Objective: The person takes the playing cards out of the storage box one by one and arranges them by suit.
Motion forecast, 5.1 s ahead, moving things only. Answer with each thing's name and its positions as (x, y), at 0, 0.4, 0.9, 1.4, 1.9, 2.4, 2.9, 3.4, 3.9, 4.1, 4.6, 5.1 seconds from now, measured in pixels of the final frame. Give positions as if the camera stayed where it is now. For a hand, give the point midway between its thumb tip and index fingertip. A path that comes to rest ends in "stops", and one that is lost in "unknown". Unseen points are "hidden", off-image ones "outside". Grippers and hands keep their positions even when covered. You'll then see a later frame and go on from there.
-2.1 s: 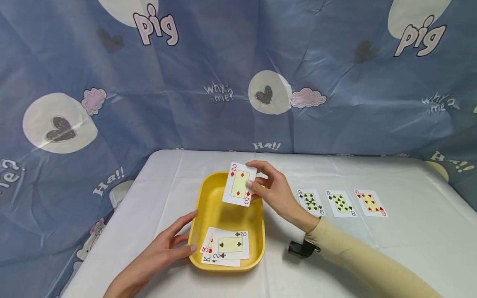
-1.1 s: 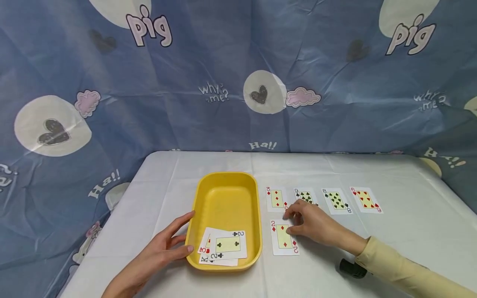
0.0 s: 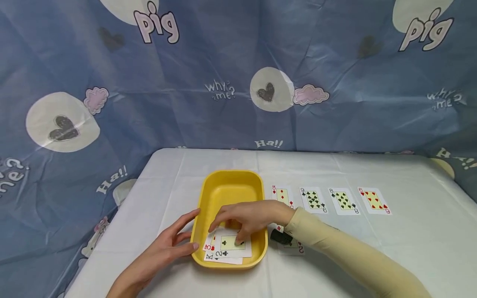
two of clubs card: (233, 243) (226, 242) (223, 214) (220, 194) (229, 180) (251, 177) (287, 194) (319, 219) (327, 235) (327, 235) (326, 223) (326, 223)
right hand: (218, 239) (215, 239) (216, 206) (219, 183) (233, 170) (254, 168) (288, 184) (316, 208) (322, 223) (320, 220) (280, 204) (222, 222)

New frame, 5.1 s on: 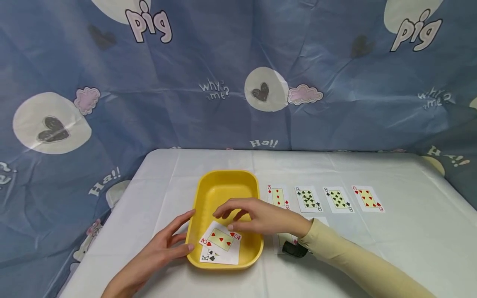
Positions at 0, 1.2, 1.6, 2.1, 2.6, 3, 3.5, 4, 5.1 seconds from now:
three of hearts card: (221, 239) (216, 228) (216, 202) (217, 184) (228, 175) (247, 174) (289, 183) (331, 195) (389, 232)
right hand: (217, 223) (209, 223) (212, 191) (217, 174) (230, 165) (248, 164) (288, 171) (328, 182) (381, 220)

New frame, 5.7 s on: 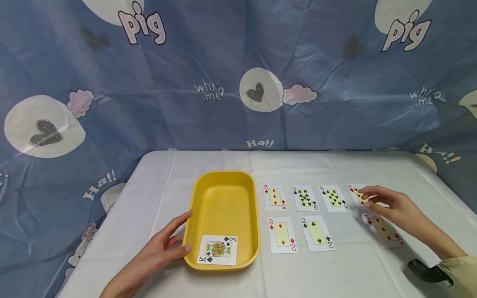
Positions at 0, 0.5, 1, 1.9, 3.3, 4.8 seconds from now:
king of spades card: (217, 250) (217, 250) (217, 250) (217, 250) (217, 195) (314, 204)
right hand: (357, 199) (298, 196) (244, 211) (204, 246) (216, 181) (312, 190)

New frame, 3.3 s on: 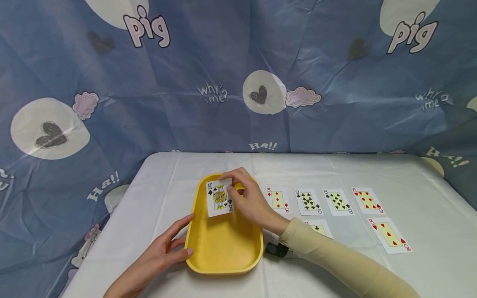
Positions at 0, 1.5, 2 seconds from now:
king of spades card: (220, 197) (318, 208) (353, 233)
right hand: (219, 184) (316, 193) (347, 219)

